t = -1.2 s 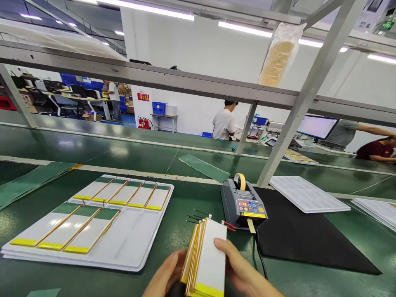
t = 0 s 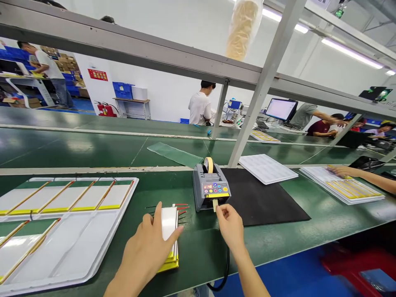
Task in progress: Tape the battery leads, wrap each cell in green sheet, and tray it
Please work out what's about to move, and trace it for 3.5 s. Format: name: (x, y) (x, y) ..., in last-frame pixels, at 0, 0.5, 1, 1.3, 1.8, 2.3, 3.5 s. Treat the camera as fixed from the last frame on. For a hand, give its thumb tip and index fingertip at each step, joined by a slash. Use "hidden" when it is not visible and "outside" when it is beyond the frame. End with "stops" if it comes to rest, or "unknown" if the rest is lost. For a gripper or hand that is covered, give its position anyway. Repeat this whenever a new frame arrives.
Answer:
silver battery cell pack with wire leads: hidden (138, 236) (142, 279) outside outside outside outside
piece of beige tape: (215, 205) (242, 200) (235, 207) (195, 215) (184, 239) (201, 222) outside
piece of beige tape: hidden (217, 204) (208, 223) (204, 275) (209, 287) (197, 280) (194, 281)
left hand: (176, 222)/(158, 204) (151, 229)/(129, 211) (150, 276)/(130, 246) outside/(195, 286) outside outside/(191, 291) outside/(185, 294)
right hand: (219, 206)/(218, 214) (229, 213)/(236, 206) (219, 227)/(225, 209) (206, 269)/(200, 225) outside/(188, 251) (207, 287)/(202, 234) outside/(224, 291)

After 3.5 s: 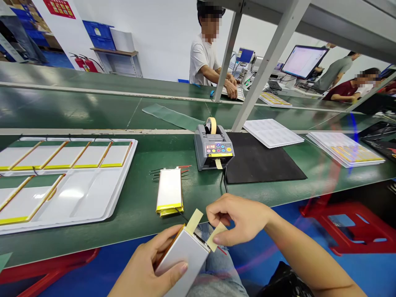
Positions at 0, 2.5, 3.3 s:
silver battery cell pack with wire leads: (183, 261) (175, 256) (177, 253)
piece of beige tape: (217, 236) (196, 233) hidden
piece of beige tape: (194, 221) (185, 240) hidden
left hand: (192, 258)/(187, 230) (184, 259)/(177, 243) (187, 256)/(184, 228)
right hand: (214, 245)/(222, 229) (200, 231)/(197, 227) (193, 236)/(195, 239)

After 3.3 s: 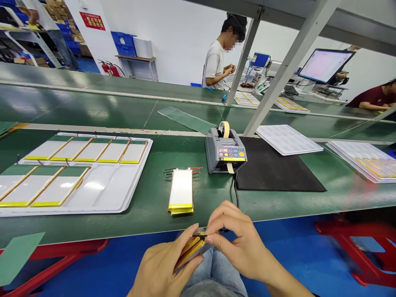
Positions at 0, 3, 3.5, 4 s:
silver battery cell pack with wire leads: (190, 251) outside outside outside
small green sheet: (17, 256) outside outside outside
left hand: (198, 256)/(197, 227) outside/(1, 287) outside/(2, 294) outside/(51, 281)

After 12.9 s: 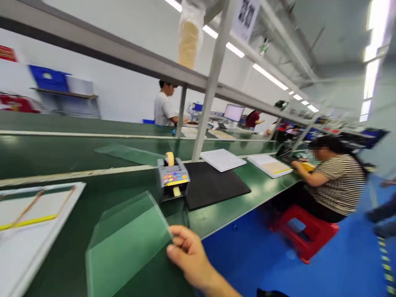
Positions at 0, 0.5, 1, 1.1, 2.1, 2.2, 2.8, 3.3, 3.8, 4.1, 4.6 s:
long strip of green sheets on white backing: (129, 247) outside outside outside outside outside hidden hidden hidden hidden hidden

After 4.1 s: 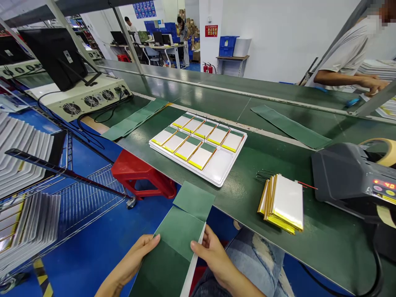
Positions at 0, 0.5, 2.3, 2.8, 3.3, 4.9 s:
long strip of green sheets on white backing: (170, 256) (183, 269) (220, 288) (219, 292) outside outside
small green sheet: (183, 231) (187, 247) (234, 223) stops
small green sheet: hidden hidden (224, 264) (223, 267) (260, 274) (287, 258)
left hand: (164, 234)/(162, 255) (179, 253)/(187, 244) unknown
right hand: (194, 243)/(193, 224) (200, 239)/(197, 244) (242, 288)/(230, 261) (238, 276)/(225, 271) outside/(268, 284) outside

